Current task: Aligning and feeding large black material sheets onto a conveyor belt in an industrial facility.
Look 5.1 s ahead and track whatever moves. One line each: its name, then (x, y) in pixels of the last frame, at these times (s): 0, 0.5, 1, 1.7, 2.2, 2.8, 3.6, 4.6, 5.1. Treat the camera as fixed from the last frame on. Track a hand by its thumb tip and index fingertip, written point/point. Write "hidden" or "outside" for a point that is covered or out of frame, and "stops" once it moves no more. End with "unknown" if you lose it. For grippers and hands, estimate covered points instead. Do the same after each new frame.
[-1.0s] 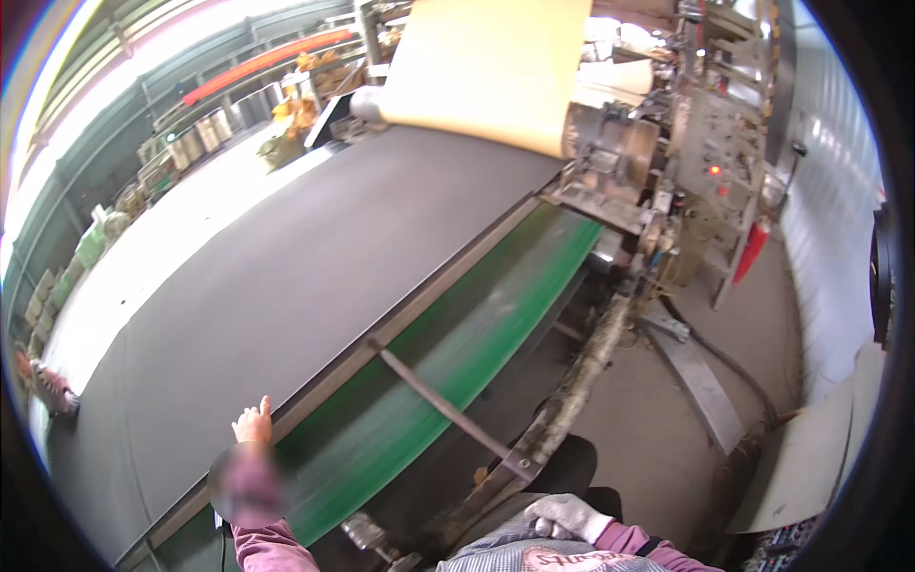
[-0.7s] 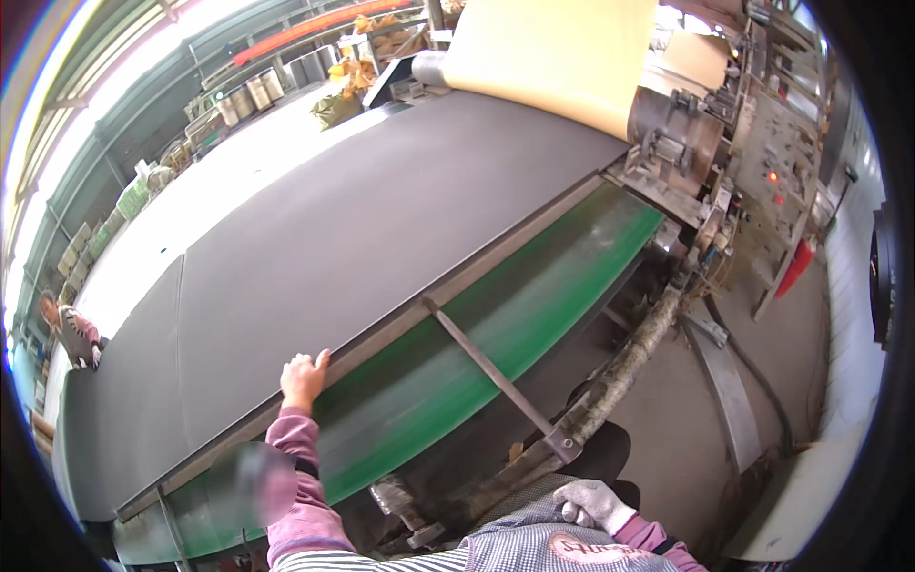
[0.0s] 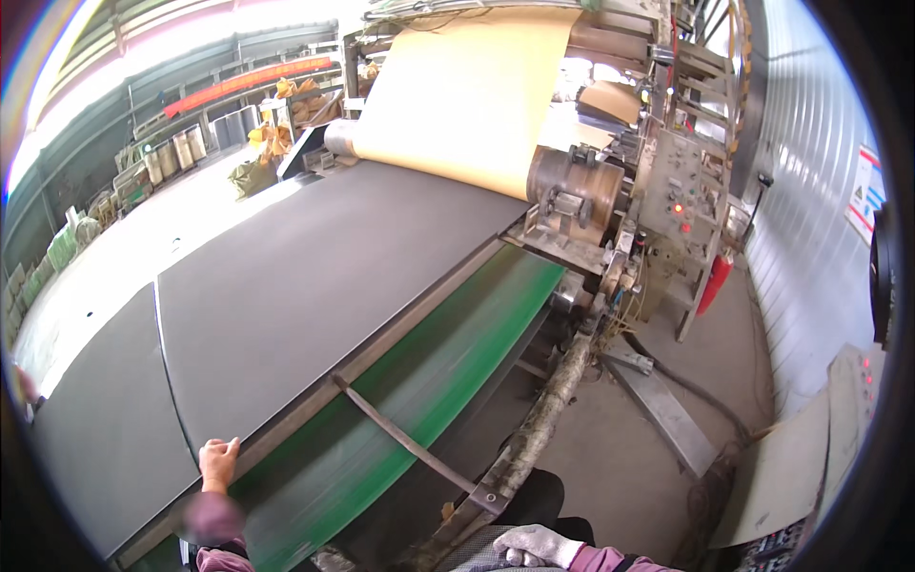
large black sheet: (329, 272) (358, 252) (367, 242) (367, 242) hidden hidden hidden hidden hidden
large black sheet: (107, 422) (107, 422) (181, 377) (234, 321) (284, 298) (319, 270) (335, 270) (324, 262) (376, 236)
large black sheet: hidden hidden hidden hidden hidden hidden (107, 405) (107, 405) (184, 372)
left hand: (233, 440)/(230, 453) (339, 369)/(326, 378) (189, 454)/(185, 470) (193, 444)/(193, 463) (257, 426)/(245, 442) (318, 378)/(313, 372) (259, 407)/(256, 422) (315, 376)/(307, 371) (195, 455)/(192, 473)

